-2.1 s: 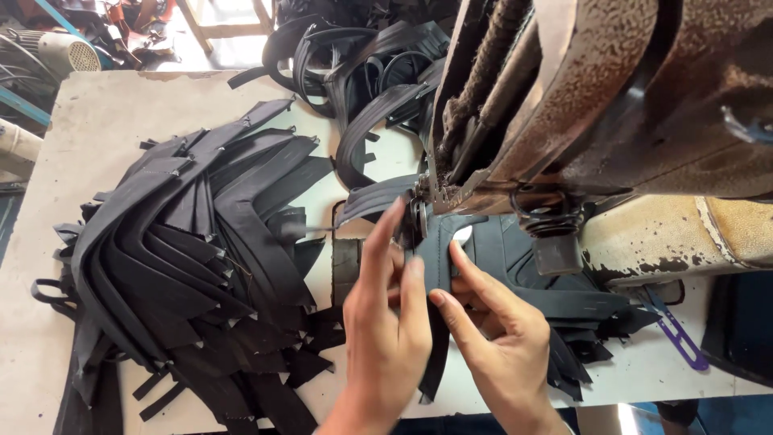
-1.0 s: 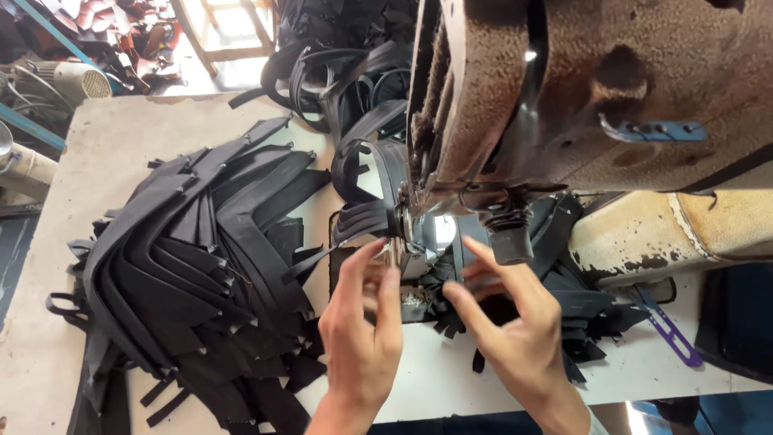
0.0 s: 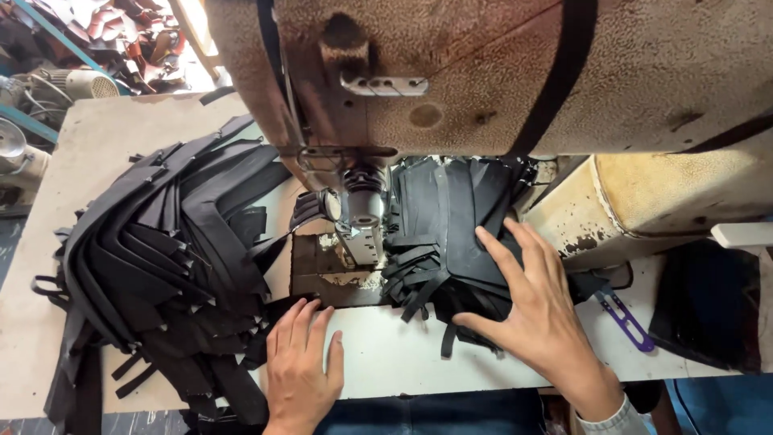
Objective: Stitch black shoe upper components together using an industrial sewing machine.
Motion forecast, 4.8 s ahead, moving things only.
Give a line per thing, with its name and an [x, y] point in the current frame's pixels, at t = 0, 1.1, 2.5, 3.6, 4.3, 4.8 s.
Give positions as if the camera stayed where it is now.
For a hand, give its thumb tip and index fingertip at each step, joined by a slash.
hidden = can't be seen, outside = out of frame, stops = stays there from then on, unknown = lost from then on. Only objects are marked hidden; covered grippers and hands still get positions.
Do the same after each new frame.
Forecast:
black V-shaped shoe upper piece: [467, 251] [310, 314] [311, 281] [305, 216] [287, 187] [252, 185]
left hand: [337, 335]/[327, 308] [293, 265]/[290, 230] [297, 256]/[284, 211] [292, 257]/[279, 212] [296, 221]/[292, 195] [292, 188]/[292, 164]
right hand: [471, 312]/[484, 227] [324, 389]/[330, 361] [349, 294]/[341, 273] [338, 239]/[340, 217] [335, 233]/[336, 221] [462, 277]/[460, 264]

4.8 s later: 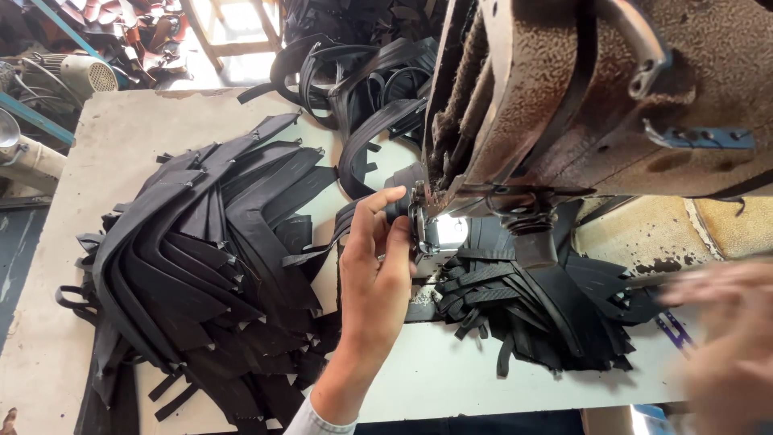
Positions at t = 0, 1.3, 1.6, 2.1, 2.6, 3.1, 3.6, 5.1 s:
black V-shaped shoe upper piece: [360, 217] [336, 242] stops
purple thread snips: [674, 331] [674, 331] [666, 336] [533, 423] [450, 423] [429, 349] [465, 332] [433, 354]
shiny metal bobbin cover plate: [449, 231] [449, 231] [449, 231] [449, 231] [444, 241] [454, 234] [494, 234] hidden
left hand: [404, 220]/[402, 192] [339, 303]/[347, 283] [370, 343]/[364, 309] [520, 411]/[553, 366] [476, 351]/[480, 325] [478, 328]/[475, 294] [487, 316]/[486, 285] [454, 334]/[437, 302]

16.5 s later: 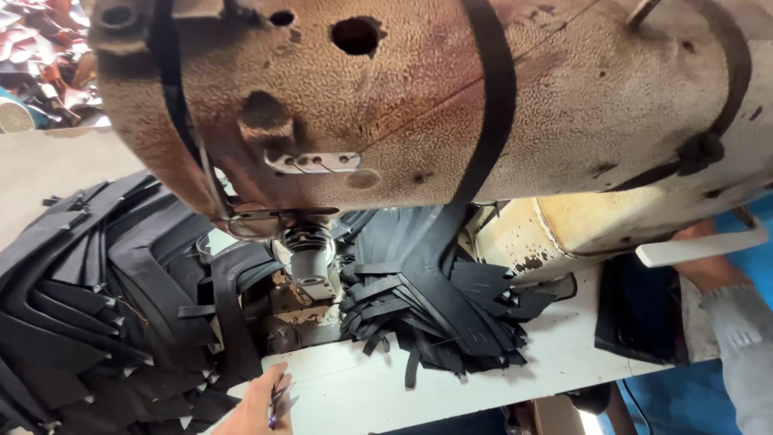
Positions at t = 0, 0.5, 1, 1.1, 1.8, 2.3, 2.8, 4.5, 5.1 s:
purple thread snips: [275, 405] [279, 399] [271, 411] [271, 409] [228, 403] [190, 397] [273, 331] [240, 385] [303, 385]
small metal bobbin: hidden hidden hidden hidden [577, 322] [274, 349] [295, 265] [303, 268] [303, 268]

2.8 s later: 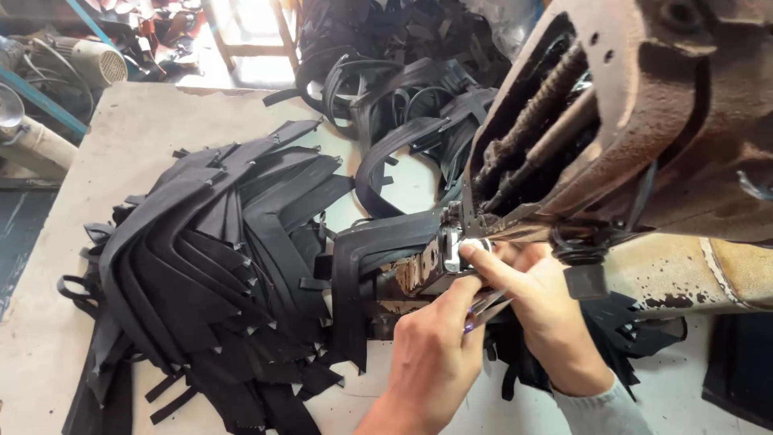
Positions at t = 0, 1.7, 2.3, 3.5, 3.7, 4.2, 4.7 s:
purple thread snips: [479, 314] [418, 363] [441, 371] [448, 420] [451, 421] [446, 420] outside
shiny metal bobbin cover plate: hidden hidden [608, 425] [499, 265] [504, 264] [475, 257] [475, 257]
left hand: [476, 313]/[479, 279] [414, 359]/[391, 347] [458, 419]/[438, 393] [441, 415]/[431, 403] [441, 417]/[432, 403] [444, 410]/[431, 402] [447, 392]/[455, 371]
right hand: [473, 250]/[468, 254] outside outside/[619, 419] [521, 266]/[510, 263] [522, 265]/[511, 266] [515, 282]/[495, 259] [656, 409]/[639, 405]

